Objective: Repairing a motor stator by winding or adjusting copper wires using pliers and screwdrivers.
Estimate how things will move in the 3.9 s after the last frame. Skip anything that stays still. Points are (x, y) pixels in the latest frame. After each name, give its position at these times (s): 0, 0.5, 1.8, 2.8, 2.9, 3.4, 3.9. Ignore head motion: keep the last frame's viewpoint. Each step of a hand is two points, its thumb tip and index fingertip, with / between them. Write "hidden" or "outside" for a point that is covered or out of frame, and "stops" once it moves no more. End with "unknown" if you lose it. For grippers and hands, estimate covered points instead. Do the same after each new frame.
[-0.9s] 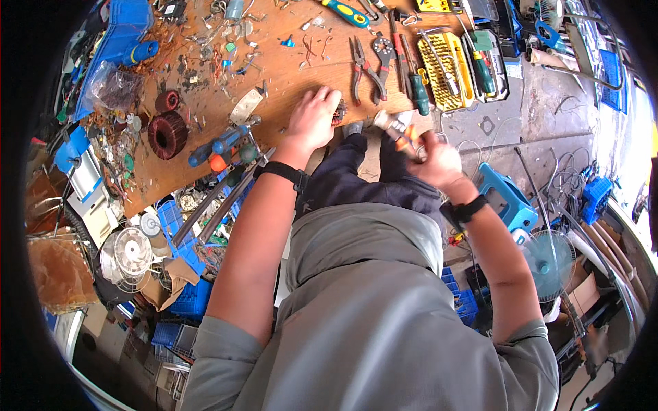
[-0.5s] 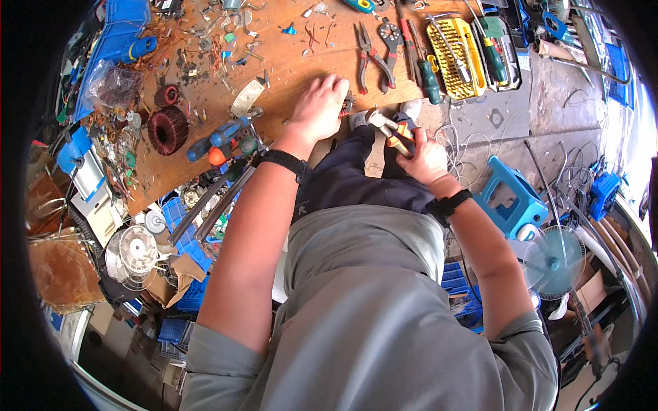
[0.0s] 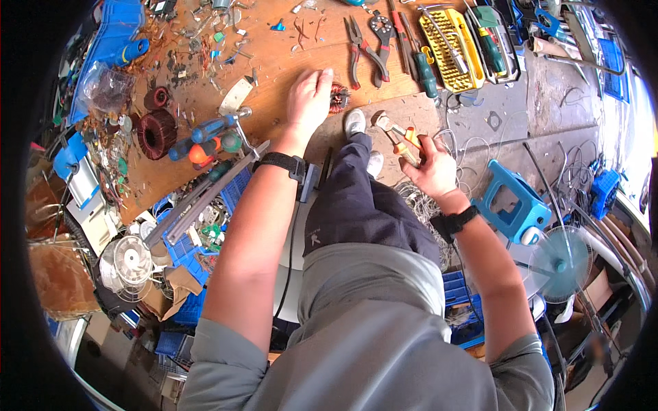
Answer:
orange-handled end-cutting pliers: (400, 138) (383, 133) (381, 126) (407, 150) (391, 136) (421, 150) (459, 152)
small copper-wound stator: (337, 99) (347, 94) (351, 93) (350, 93) (351, 95) (350, 96) (352, 101)
left hand: (327, 71)/(325, 77) (337, 66)/(333, 71) (338, 66)/(338, 73) (337, 68)/(337, 75) (338, 67)/(339, 73) (338, 68)/(336, 76) (343, 75)/(337, 78)
right hand: (403, 165)/(417, 142) (394, 160)/(407, 137) (383, 152)/(400, 130) (383, 162)/(406, 138) (384, 158)/(404, 138) (417, 177)/(434, 163) (450, 175)/(452, 173)

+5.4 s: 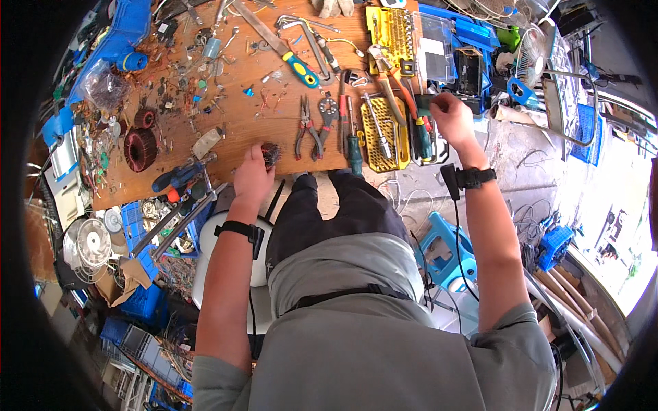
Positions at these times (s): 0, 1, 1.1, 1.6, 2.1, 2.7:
orange-handled end-cutting pliers: (392, 84) (363, 88) (352, 99) (336, 115) stops
green screwdriver with yellow cap: (423, 137) (423, 137) (423, 137) (423, 137) (421, 130) (281, 199)
left hand: (271, 168)/(258, 144) (272, 168)/(258, 145) (273, 165)/(258, 143) (270, 167)/(254, 140) (264, 200)/(255, 187) (250, 242)/(249, 240)
right hand: (430, 106)/(432, 104) (353, 123)/(382, 112) (337, 129)/(369, 115) (357, 133)/(376, 119) (413, 143)/(428, 140) (295, 204)/(293, 184)

